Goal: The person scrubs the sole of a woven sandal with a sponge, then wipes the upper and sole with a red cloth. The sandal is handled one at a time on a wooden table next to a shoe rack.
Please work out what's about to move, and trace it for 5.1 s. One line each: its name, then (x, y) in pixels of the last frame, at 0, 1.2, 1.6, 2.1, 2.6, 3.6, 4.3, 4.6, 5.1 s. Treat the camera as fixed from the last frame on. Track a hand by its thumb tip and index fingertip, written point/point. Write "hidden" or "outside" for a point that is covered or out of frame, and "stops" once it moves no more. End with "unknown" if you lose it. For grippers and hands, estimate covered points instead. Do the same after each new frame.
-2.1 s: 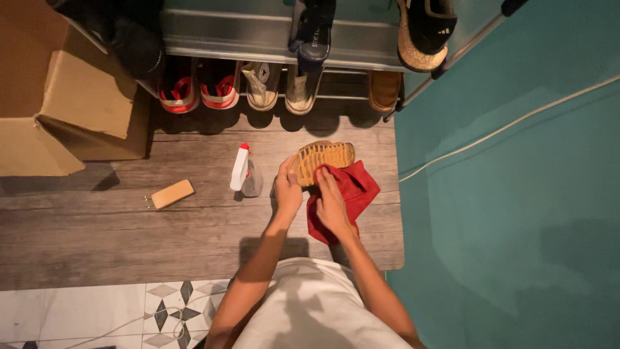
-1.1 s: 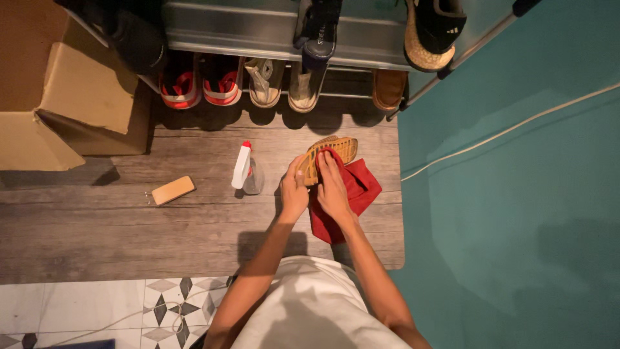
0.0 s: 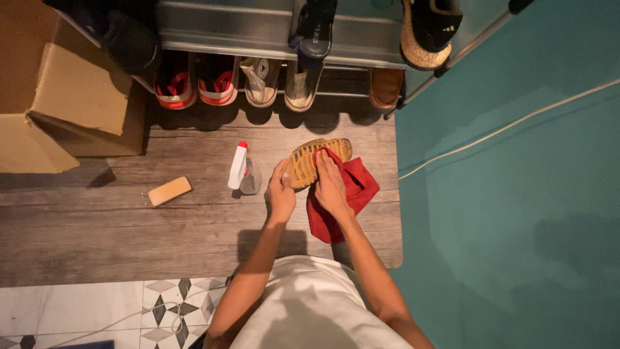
left hand: (286, 173)/(287, 159) (288, 164)/(291, 151) (291, 166)/(295, 153) (294, 168)/(306, 156) (303, 173)/(306, 154) (297, 168)/(301, 162) (292, 168)/(293, 165) (291, 165)/(289, 158) (284, 169)/(280, 159)
right hand: (323, 181)/(320, 152) (332, 181)/(334, 154) (327, 175)/(326, 145) (324, 181)/(314, 156) (320, 180)/(309, 163) (331, 165)/(334, 145) (352, 156)/(356, 140) (334, 164)/(340, 146) (321, 173)/(326, 155)

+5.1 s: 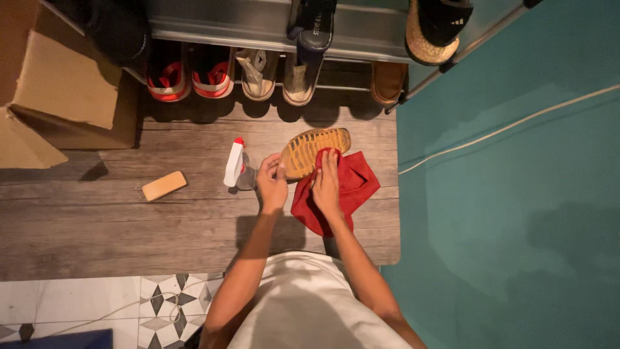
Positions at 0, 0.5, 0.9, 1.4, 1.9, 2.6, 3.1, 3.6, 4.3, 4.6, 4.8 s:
right hand: (321, 170)/(326, 152) (322, 166)/(325, 148) (330, 158)/(331, 142) (328, 160)/(330, 142) (324, 165)/(325, 146) (329, 160)/(331, 141) (337, 154)/(343, 136) (344, 145)/(349, 131) (345, 140)/(349, 135) (348, 138)/(351, 132) (344, 145)/(346, 136)

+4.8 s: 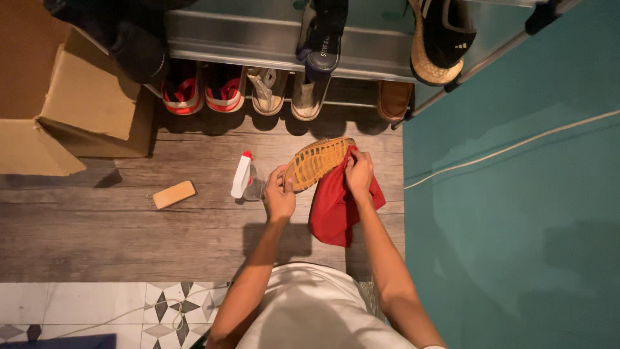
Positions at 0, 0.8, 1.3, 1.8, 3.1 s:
right hand: (351, 158)/(353, 149) (316, 191)/(313, 177) (307, 190)/(302, 174) (306, 200)/(299, 182) (304, 190)/(297, 176)

